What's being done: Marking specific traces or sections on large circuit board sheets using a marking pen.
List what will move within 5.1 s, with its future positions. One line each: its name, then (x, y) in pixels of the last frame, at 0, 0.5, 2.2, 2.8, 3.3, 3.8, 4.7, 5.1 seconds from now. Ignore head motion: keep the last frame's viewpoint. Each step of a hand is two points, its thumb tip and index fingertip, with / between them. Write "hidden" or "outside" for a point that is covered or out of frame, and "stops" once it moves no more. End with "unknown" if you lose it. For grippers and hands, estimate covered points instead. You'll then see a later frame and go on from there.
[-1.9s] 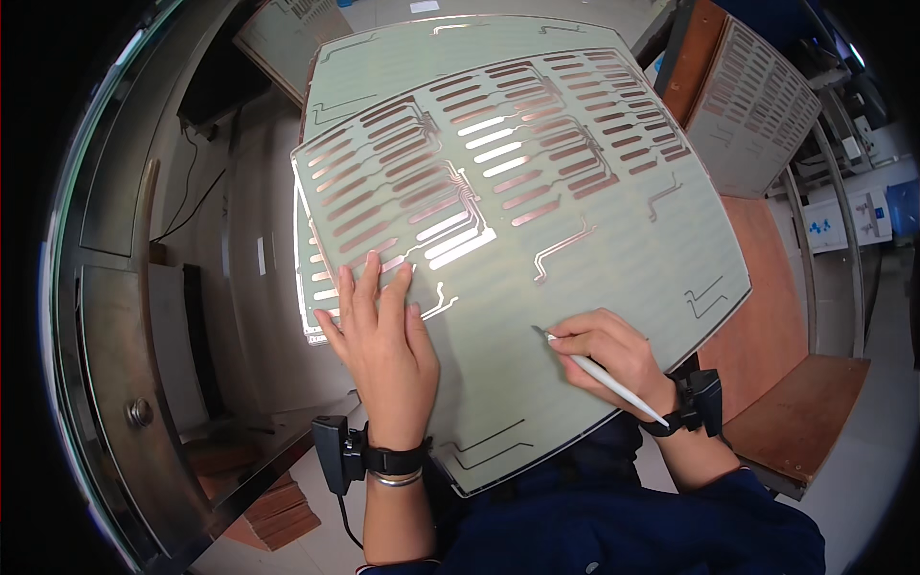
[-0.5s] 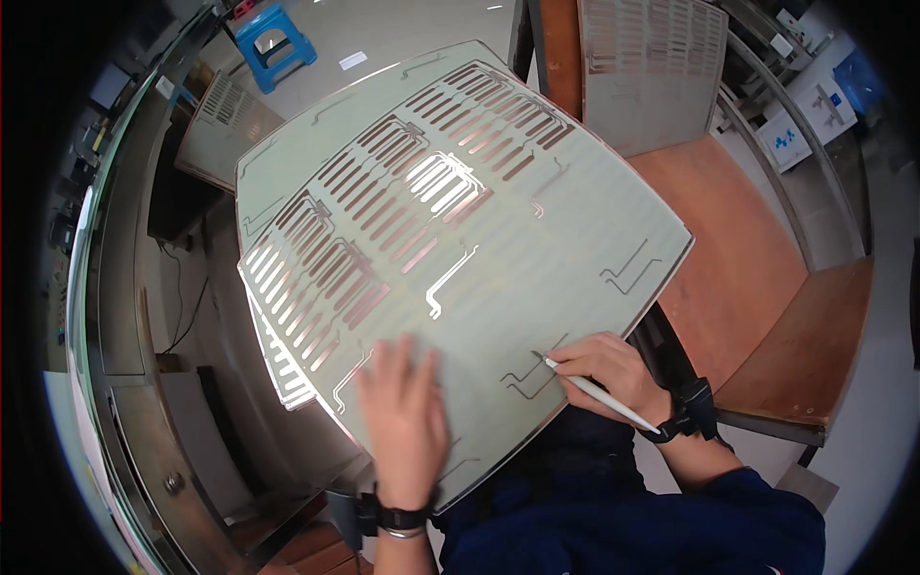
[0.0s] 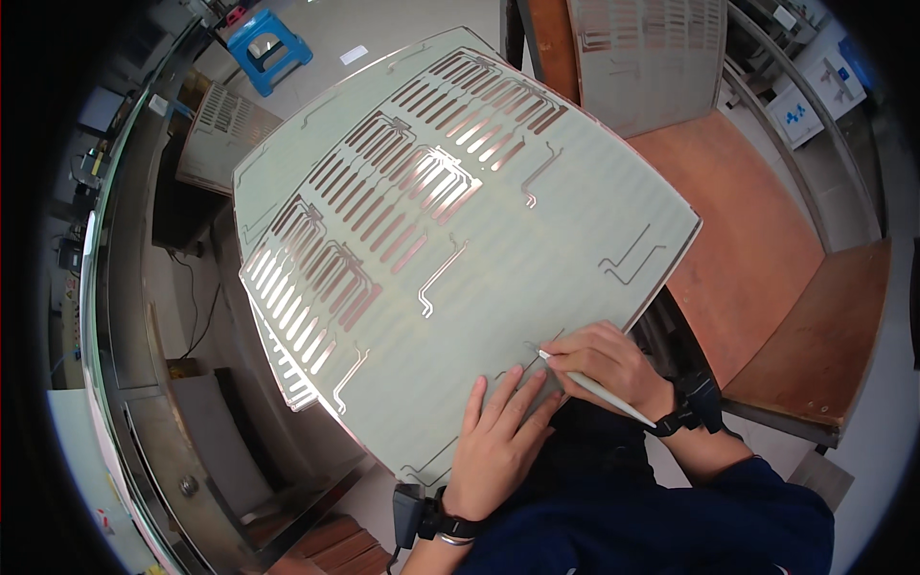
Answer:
white marking pen: (595, 388) (596, 383) (620, 386) (648, 368) (616, 343) (583, 318) (571, 309) (571, 310)
pale green circuit board sheet: (448, 259) (448, 259) (448, 259) (442, 240) (436, 247) (442, 234) stops
right hand: (561, 371)/(557, 361) (562, 364)/(559, 357) (587, 369)/(592, 360) (605, 350)/(611, 339) unknown

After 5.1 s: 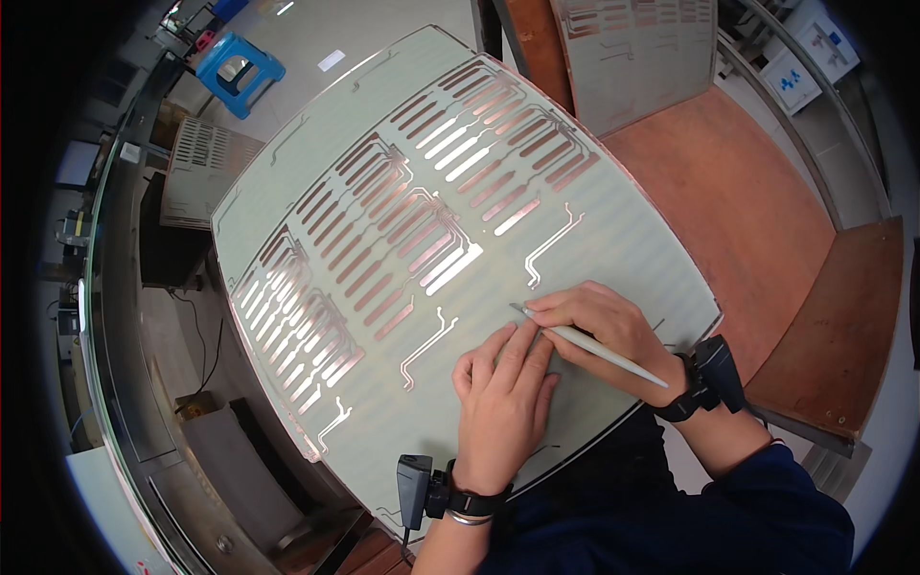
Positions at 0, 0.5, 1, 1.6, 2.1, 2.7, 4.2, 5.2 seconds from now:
white marking pen: (597, 348) (602, 343) (646, 358) (647, 356) (616, 363) (645, 334) (572, 314) (689, 283)
left hand: (547, 381)/(546, 336) (547, 377)/(546, 331) (565, 383)/(583, 340) (564, 381)/(583, 341) (545, 378)/(556, 345) (519, 336)/(509, 276) (516, 346)/(517, 308) (495, 292)/(471, 235)
right hand: (555, 337)/(544, 319) (558, 333)/(547, 316) (607, 339)/(610, 323) (602, 345)/(607, 328) (574, 348)/(575, 331) (596, 325)/(597, 307) (531, 308)/(522, 285) (635, 263)/(637, 245)

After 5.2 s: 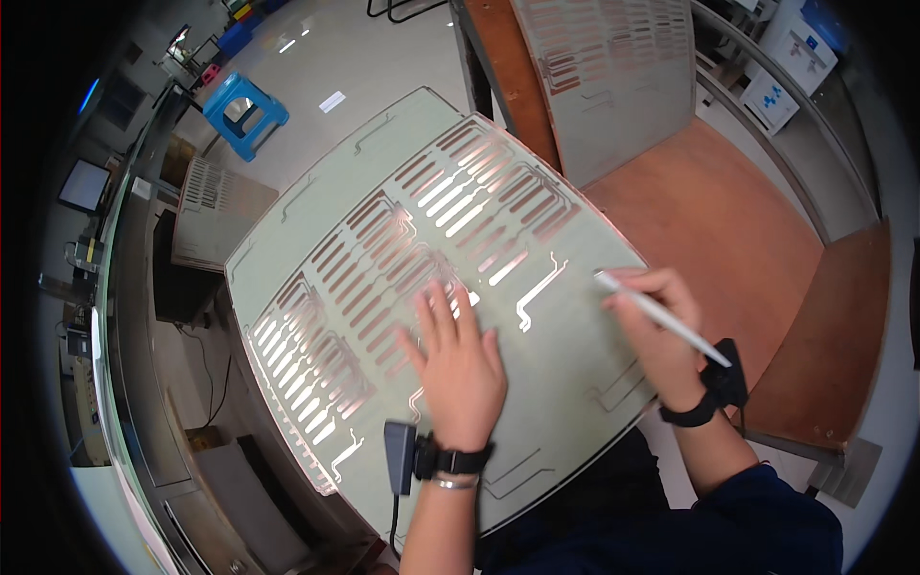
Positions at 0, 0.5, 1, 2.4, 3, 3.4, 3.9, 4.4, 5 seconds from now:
white marking pen: (663, 316) (760, 318) (717, 375) (722, 345) (726, 361) (723, 341) (795, 213) hidden hidden
pale green circuit board sheet: (438, 323) (442, 328) (439, 343) (430, 328) (405, 344) (399, 341) (404, 315) (482, 270) (512, 261)
left hand: (493, 334)/(470, 284) (645, 507)/(665, 480) (350, 511)/(335, 493) (323, 492)/(318, 464) (322, 502)/(323, 480) (323, 508)/(318, 483) (281, 519)/(282, 479) (266, 467)/(254, 458) (315, 436)/(287, 421)
right hand: (613, 303)/(615, 287) (742, 290)/(736, 280) (696, 327)/(664, 312) (701, 318)/(674, 291) (692, 350)/(665, 303) (701, 324)/(676, 286) (749, 180)/(721, 187) (733, 63)/(701, 39) (676, 154)/(633, 126)

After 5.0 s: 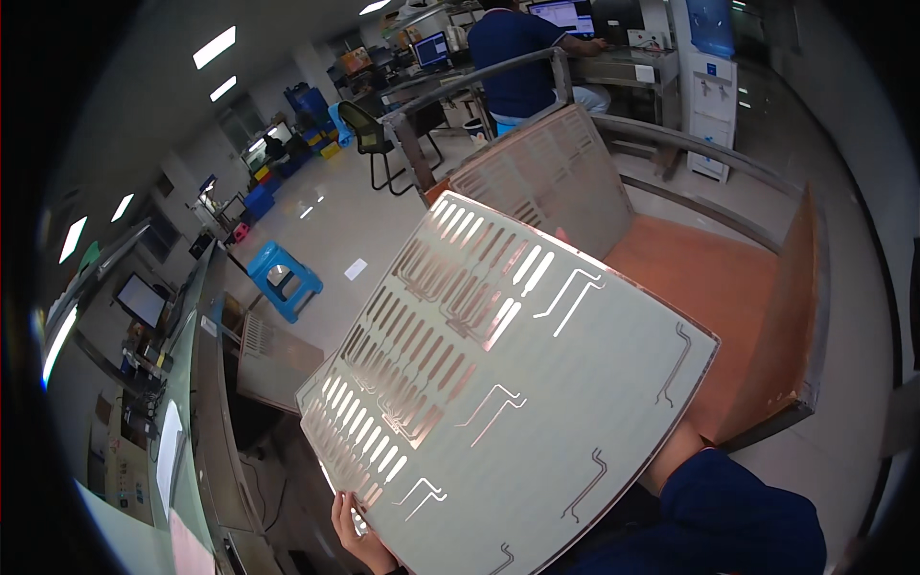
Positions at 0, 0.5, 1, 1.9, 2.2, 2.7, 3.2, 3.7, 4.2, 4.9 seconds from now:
white marking pen: hidden hidden hidden hidden hidden (829, 278) (797, 248) (707, 286) (567, 333) (603, 319)
pale green circuit board sheet: (489, 374) (481, 395) (515, 415) (509, 405) (477, 337) (658, 212) (696, 271) (585, 246) (532, 207) (532, 207)
pale green circuit board sheet: (336, 467) (336, 467) (336, 467) (336, 467) (336, 467) (336, 467) (336, 467) (336, 467) (420, 401) (423, 420)
left hand: (364, 508)/(343, 493) (377, 517)/(370, 506) (403, 533)/(398, 502) (397, 518)/(400, 491) (387, 455)/(380, 429) (521, 528)/(513, 491) (527, 552)/(561, 564) (364, 556)/(362, 546) (370, 553)/(364, 549) (427, 573)/outside
right hand: (543, 275)/(524, 267) (581, 308)/(558, 301) (628, 299)/(603, 296) (644, 306)/(615, 302) unknown

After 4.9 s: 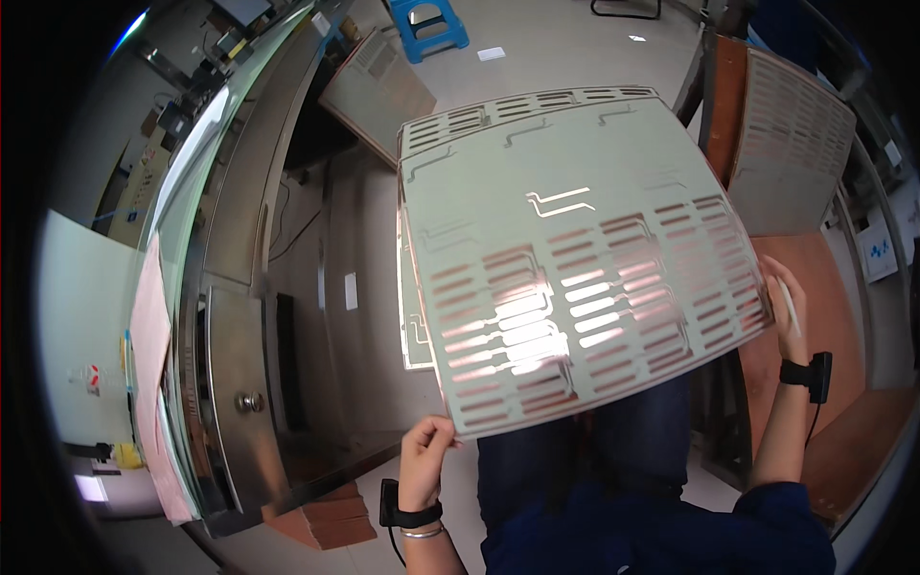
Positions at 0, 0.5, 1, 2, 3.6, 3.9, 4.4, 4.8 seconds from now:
white marking pen: (788, 302) (789, 338) (792, 340) (524, 363) (592, 353) (606, 359) (618, 350) (632, 266)
pale green circuit board sheet: (578, 244) (587, 301) (588, 308) (540, 289) (563, 278) (564, 278) stops
left hand: (448, 422)/(453, 428) (442, 404)/(463, 397) (463, 422)/(477, 433) (489, 387)/(486, 351) (549, 369)/(556, 341) (547, 368)/(558, 337) (545, 368)/(558, 338) (537, 374)/(557, 343)
right hand: (768, 278)/(761, 262) (773, 313)/(761, 317) (790, 306)/(787, 293) (499, 358)/(480, 341) (567, 340)/(559, 315) (577, 344)/(571, 322) (586, 335)/(583, 313) (595, 259)/(586, 238)

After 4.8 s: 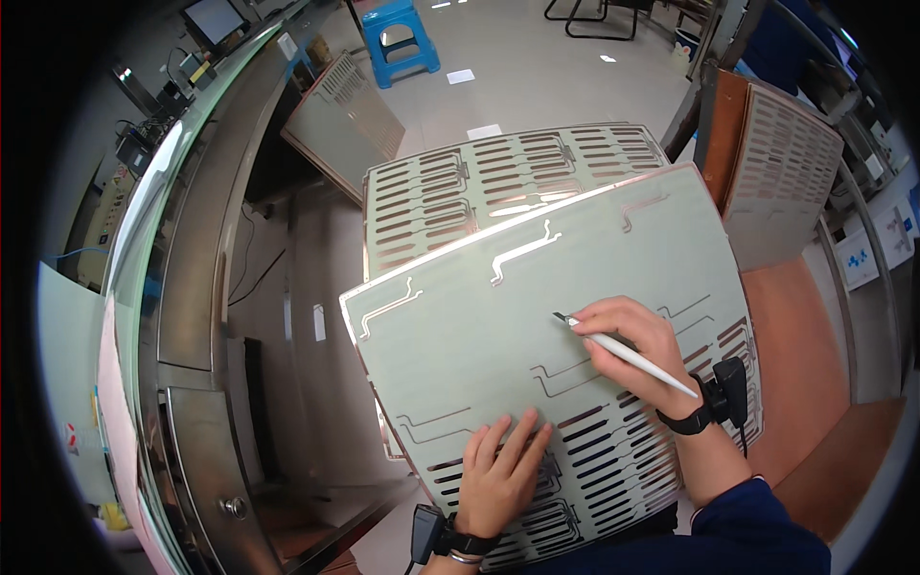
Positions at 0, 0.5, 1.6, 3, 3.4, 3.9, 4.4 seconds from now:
white marking pen: (632, 358) (612, 364) (768, 367) (661, 389) (674, 382) (743, 401) (831, 373)
pale green circuit board sheet: (561, 359) (563, 346) (607, 333) (574, 356) (556, 359) (548, 390) (600, 283)
left hand: (526, 458)/(548, 430) (555, 380)/(566, 351) (533, 373)/(554, 344) (599, 404)/(621, 371) (583, 407)/(608, 368) (378, 445)/(365, 441) (259, 456)/(269, 453)
right hand: (592, 349)/(583, 328) (575, 351)/(573, 328) (772, 340)/(770, 328) (635, 371)/(640, 353) (652, 364)/(656, 344) (737, 375)/(737, 372) (829, 326)/(823, 312)

